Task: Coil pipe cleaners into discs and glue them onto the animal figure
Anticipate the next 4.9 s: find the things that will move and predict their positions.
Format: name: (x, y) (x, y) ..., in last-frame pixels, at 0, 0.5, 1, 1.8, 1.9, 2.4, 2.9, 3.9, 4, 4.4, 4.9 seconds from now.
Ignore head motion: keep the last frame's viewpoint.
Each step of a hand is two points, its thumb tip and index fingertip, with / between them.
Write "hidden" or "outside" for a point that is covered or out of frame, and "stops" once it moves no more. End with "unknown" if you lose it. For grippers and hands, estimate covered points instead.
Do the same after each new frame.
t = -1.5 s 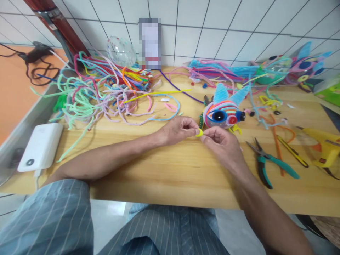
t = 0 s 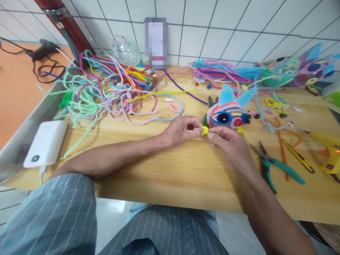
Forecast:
left hand: (207, 132)/(199, 134) (210, 131)/(202, 133) (209, 132)/(203, 134) (209, 133)/(206, 137) (211, 133)/(206, 138) (211, 138)/(202, 138) (212, 137)/(205, 139) (208, 132)/(203, 136) (209, 134)/(204, 136) (208, 139)/(201, 138) (210, 132)/(202, 136)
right hand: (206, 134)/(207, 132) (204, 135)/(206, 137) (201, 136)/(205, 138) (205, 136)/(209, 137) (206, 136)/(211, 139) (204, 137)/(210, 136) (205, 138)/(211, 139) (204, 135)/(208, 135) (204, 136)/(209, 136) (204, 139)/(208, 139) (203, 138)/(206, 138)

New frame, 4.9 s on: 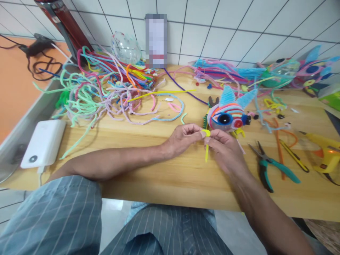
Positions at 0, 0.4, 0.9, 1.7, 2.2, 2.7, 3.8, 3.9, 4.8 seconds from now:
yellow pipe cleaner coil: (207, 132) (206, 140) (206, 133) (205, 137) (208, 132) (206, 138) stops
left hand: (211, 134)/(203, 138) (206, 144)/(200, 142) (213, 138)/(200, 137) (209, 141)/(200, 140) (210, 137)/(203, 139) (210, 139)/(200, 138) (212, 137)/(204, 139) (211, 142)/(203, 140) (209, 142)/(200, 140)

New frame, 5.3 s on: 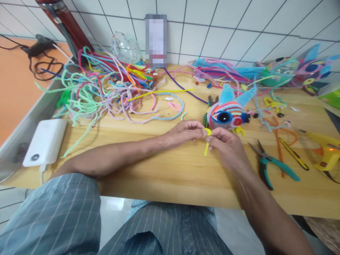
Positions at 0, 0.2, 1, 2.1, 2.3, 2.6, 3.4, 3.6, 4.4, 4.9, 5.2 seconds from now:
left hand: (212, 135)/(204, 137) (210, 142)/(201, 139) (213, 141)/(203, 137) (212, 134)/(202, 134) (211, 133)/(202, 134) (211, 133)/(203, 135) (212, 137)/(203, 136) (211, 142)/(201, 139) (211, 133)/(202, 135) (213, 133)/(201, 134) (210, 132)/(203, 135)

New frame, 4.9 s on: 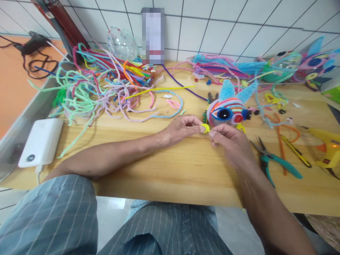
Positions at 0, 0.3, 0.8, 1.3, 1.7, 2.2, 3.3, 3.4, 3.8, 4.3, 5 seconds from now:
left hand: (213, 131)/(200, 132) (209, 129)/(202, 133) (213, 137)/(204, 134) (211, 128)/(203, 131) (210, 139)/(201, 136) (210, 128)/(202, 131) (209, 128)/(202, 134) (211, 131)/(203, 135) (213, 135)/(202, 133) (210, 131)/(202, 134) (213, 134)/(202, 133)
right hand: (208, 132)/(211, 136) (202, 133)/(208, 134) (203, 135)/(210, 137) (201, 132)/(209, 136) (201, 137)/(208, 140) (202, 135)/(207, 134) (202, 135)/(207, 134) (202, 135)/(208, 136) (204, 136)/(208, 136) (200, 134)/(207, 135) (205, 137)/(208, 136)

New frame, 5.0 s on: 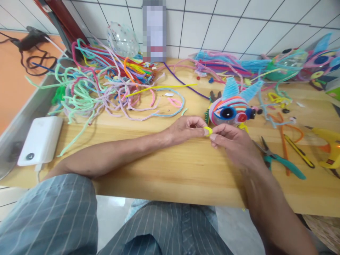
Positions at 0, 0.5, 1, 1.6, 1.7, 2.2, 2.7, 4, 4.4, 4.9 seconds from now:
right hand: (207, 136)/(211, 135) (205, 133)/(212, 132) (209, 135)/(211, 132) (204, 136)/(212, 131) (206, 137)/(213, 132) (209, 133)/(213, 131) (210, 134)/(212, 131) (211, 137)/(209, 134) (212, 135)/(211, 132) (210, 134)/(212, 129)

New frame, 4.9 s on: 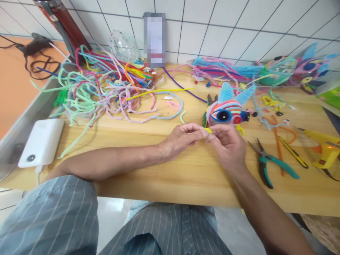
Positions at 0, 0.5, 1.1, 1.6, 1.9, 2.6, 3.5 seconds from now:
left hand: (212, 133)/(205, 137) (215, 138)/(206, 135) (213, 144)/(212, 130) (214, 142)/(214, 132) (213, 140)/(213, 131) (215, 134)/(210, 128) (215, 137)/(208, 135)
right hand: (207, 135)/(209, 130) (212, 135)/(209, 129) (214, 134)/(210, 132) (215, 137)/(213, 133) (214, 136)/(213, 132) (214, 133)/(215, 126) (214, 136)/(217, 129)

